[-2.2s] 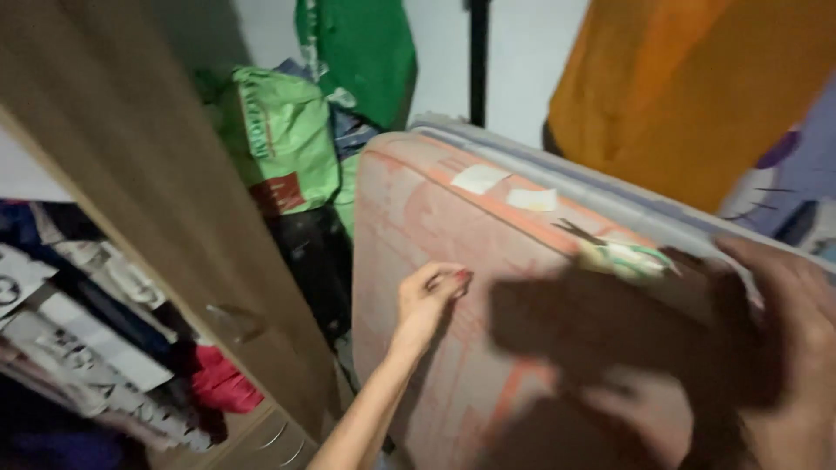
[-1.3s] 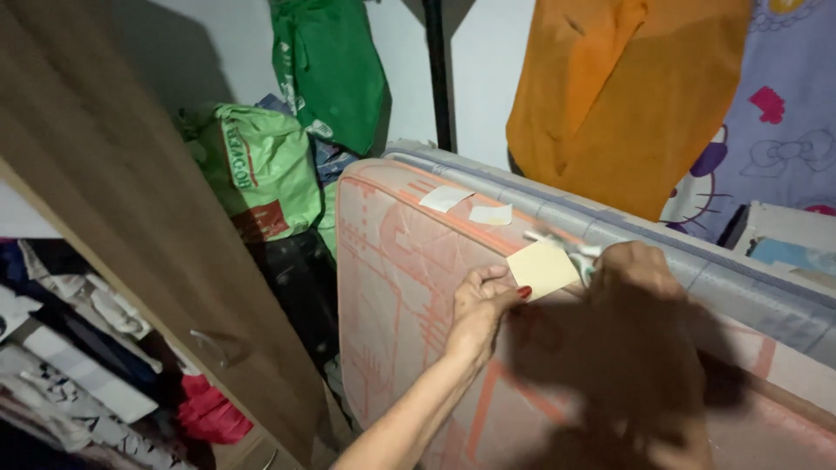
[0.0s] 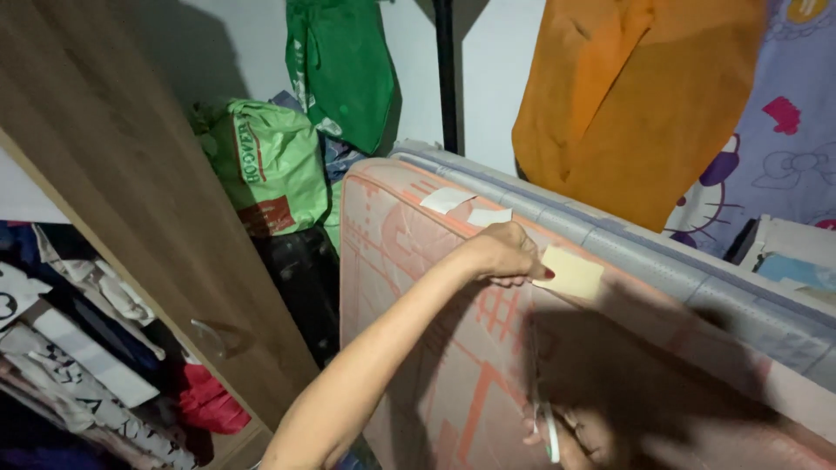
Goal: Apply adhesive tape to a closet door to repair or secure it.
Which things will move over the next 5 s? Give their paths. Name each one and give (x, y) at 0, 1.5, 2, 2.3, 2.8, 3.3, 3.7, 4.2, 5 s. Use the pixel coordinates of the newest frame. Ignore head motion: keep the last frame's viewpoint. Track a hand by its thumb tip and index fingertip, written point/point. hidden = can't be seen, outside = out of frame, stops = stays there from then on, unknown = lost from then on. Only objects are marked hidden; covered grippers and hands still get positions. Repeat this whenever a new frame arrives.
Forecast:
green and white scissors: (546, 415) (533, 401) (542, 414) (540, 423) (487, 437) outside outside outside outside
pale yellow square adhesive sheet: (570, 273) (564, 283) (574, 291) (562, 292) (368, 338) outside outside outside outside
left hand: (549, 266)/(527, 268) (460, 227)/(476, 217) (555, 285)/(528, 277) (539, 283)/(523, 271) (352, 344)/(340, 353) outside outside outside outside
right hand: (544, 429)/(528, 416) (541, 433)/(539, 401) (546, 429)/(541, 403) (679, 447)/(668, 434) (511, 450)/(504, 460) outside outside outside outside

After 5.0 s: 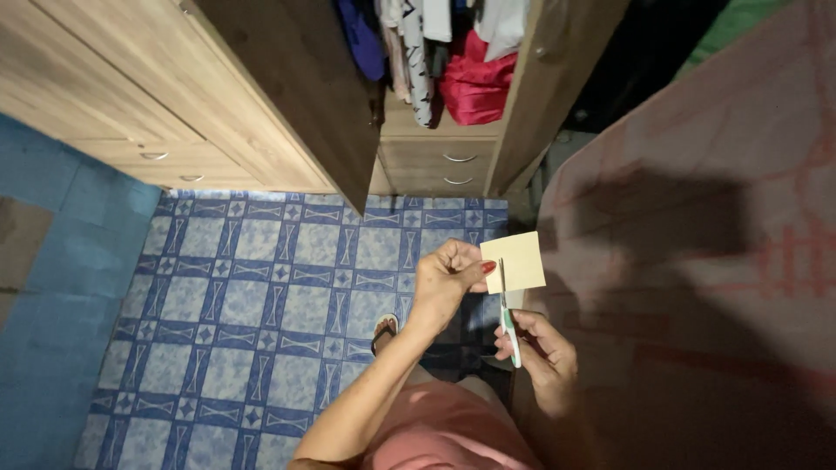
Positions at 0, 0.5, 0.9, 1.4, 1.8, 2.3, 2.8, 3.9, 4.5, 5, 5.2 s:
green and white scissors: (507, 316) (526, 320) (545, 324) (662, 344) outside outside outside outside hidden hidden hidden
pale yellow square adhesive sheet: (513, 262) (538, 265) (565, 276) (711, 306) outside outside outside outside hidden hidden hidden
narrow pale yellow tape strip: hidden hidden hidden hidden hidden hidden hidden outside (607, 279) (438, 340) (397, 344)
left hand: (487, 264)/(481, 258) (509, 263)/(505, 260) (532, 270)/(529, 261) (674, 292)/(674, 280) outside outside outside outside (600, 284)/(600, 274) (435, 344)/(433, 338) (394, 342)/(394, 336)
right hand: (512, 339)/(506, 317) (531, 343)/(526, 320) (546, 347)/(542, 324) (653, 370)/(662, 341) outside outside outside outside (744, 366)/(732, 353) (451, 360)/(445, 355) (414, 358)/(409, 357)

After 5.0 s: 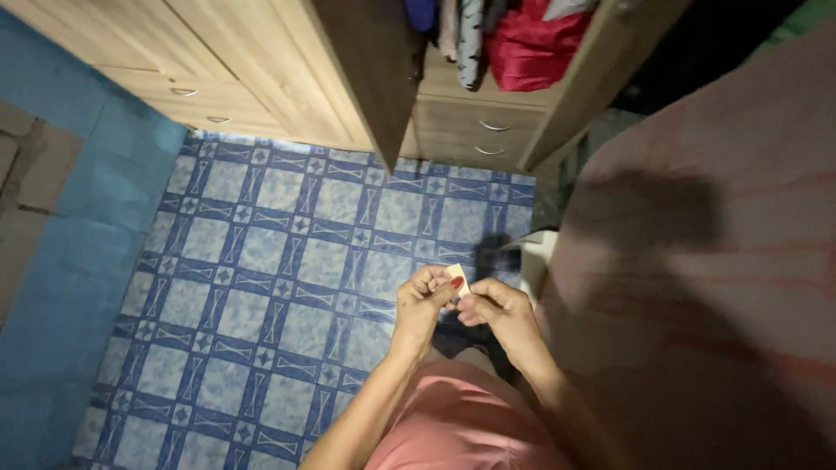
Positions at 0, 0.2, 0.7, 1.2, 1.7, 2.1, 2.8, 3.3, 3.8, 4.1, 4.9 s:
narrow pale yellow tape strip: (458, 281) (419, 278) (346, 287) (339, 291) (336, 295) (338, 298) (337, 300) (335, 301) (333, 304) (334, 304) (322, 291)
left hand: (455, 284)/(454, 278) (417, 276)/(416, 271) (339, 272)/(343, 272) (328, 271)/(329, 272) (327, 277)/(327, 276) (326, 279)/(330, 280) (324, 280)/(328, 281) (321, 282)/(327, 283) (320, 283)/(326, 283) (321, 284)/(326, 284) (310, 273)/(307, 268)
right hand: (469, 300)/(464, 296) (434, 294)/(429, 293) (359, 269)/(350, 265) (345, 261)/(342, 265) (339, 259)/(333, 266) (341, 262)/(335, 267) (338, 263)/(332, 268) (337, 265)/(332, 271) (336, 268)/(330, 273) (336, 267)/(331, 271) (323, 259)/(317, 264)

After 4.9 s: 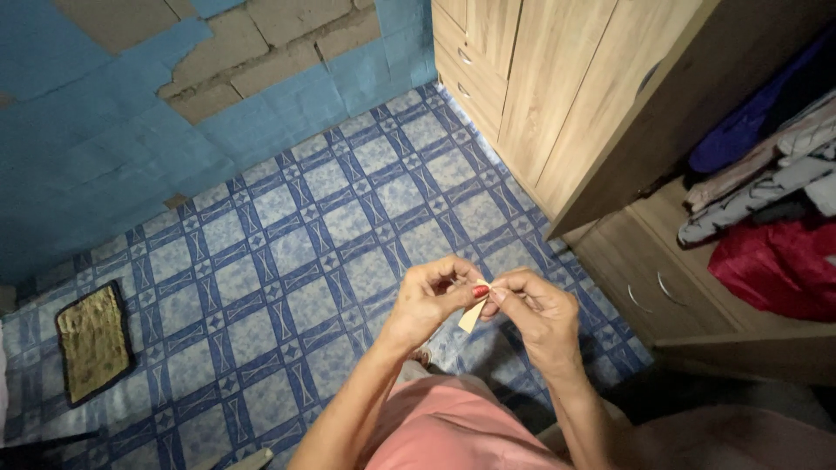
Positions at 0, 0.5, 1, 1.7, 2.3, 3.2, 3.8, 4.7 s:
narrow pale yellow tape strip: (473, 311) (461, 273) (455, 272) (455, 272) (453, 271) (456, 270) (460, 272) (484, 243)
left hand: (480, 291)/(481, 286) (465, 244)/(465, 242) (463, 245)/(462, 243) (464, 248)/(463, 243) (460, 246)/(459, 243) (464, 244)/(464, 240) (467, 247)/(467, 242) (476, 246)/(478, 240)
right hand: (498, 292)/(490, 291) (487, 246)/(478, 247) (485, 244)/(477, 246) (486, 245)/(478, 245) (483, 245)/(476, 249) (486, 246)/(478, 247) (486, 248)/(479, 251) (493, 244)/(490, 241)

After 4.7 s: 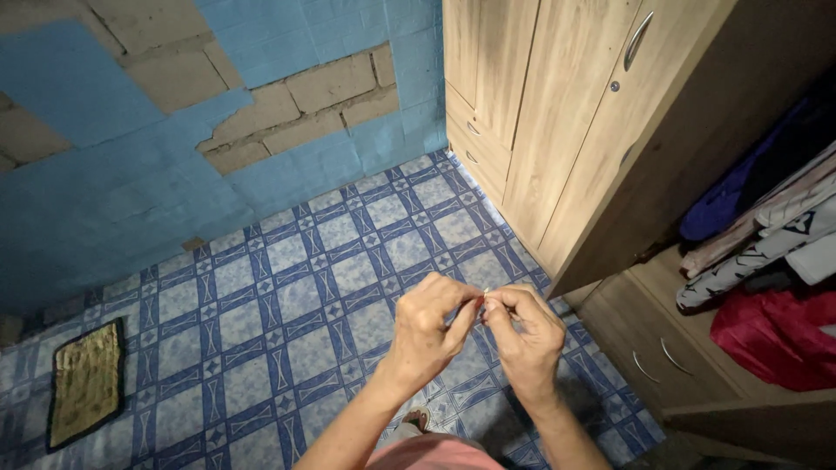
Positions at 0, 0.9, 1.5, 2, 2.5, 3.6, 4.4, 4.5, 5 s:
left hand: (477, 301)/(479, 295) (469, 296)/(473, 293) (475, 300)/(477, 296) (472, 298)/(472, 297) (472, 297)/(475, 296) (468, 292)/(475, 294) stops
right hand: (493, 299)/(491, 296) (492, 300)/(484, 300) (491, 297)/(488, 295) (490, 299)/(487, 299) (491, 302)/(483, 303) (498, 298)/(491, 300) (505, 298)/(496, 302) (509, 298)/(499, 302) (515, 310)/(529, 291)

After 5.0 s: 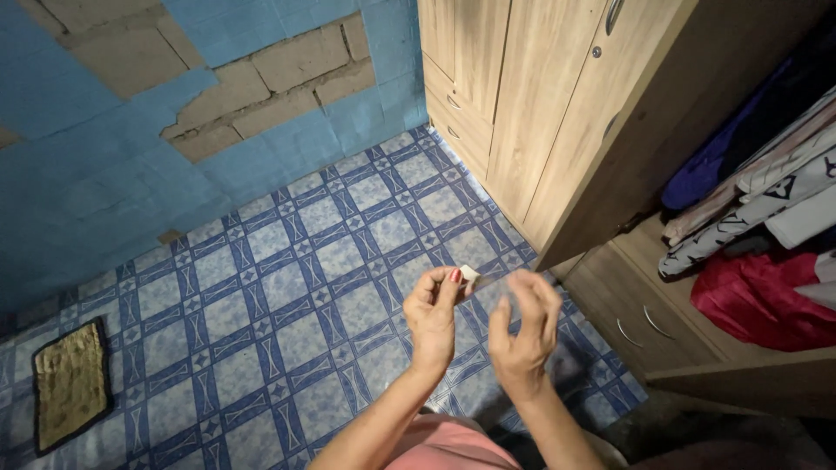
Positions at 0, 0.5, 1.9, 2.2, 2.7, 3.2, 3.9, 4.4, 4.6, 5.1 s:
narrow pale yellow tape strip: (469, 275) (486, 284) (480, 285) (474, 285) (472, 285) (481, 310) (478, 305) (411, 308) (418, 325) (504, 381)
left hand: (454, 275)/(461, 273) (475, 284)/(474, 276) (464, 290)/(469, 288) (459, 292)/(465, 289) (453, 294)/(465, 291) (469, 295)/(463, 277) (471, 299)/(469, 293) (410, 304)/(411, 301) (418, 318)/(418, 316) (505, 376)/(503, 375)
right hand: (505, 292)/(519, 272) (493, 292)/(503, 280) (482, 295)/(488, 284) (480, 293)/(485, 280) (479, 294)/(483, 284) (488, 300)/(490, 296) (481, 303)/(482, 299) (414, 317)/(417, 312) (420, 344)/(428, 336) (514, 448)/(515, 435)

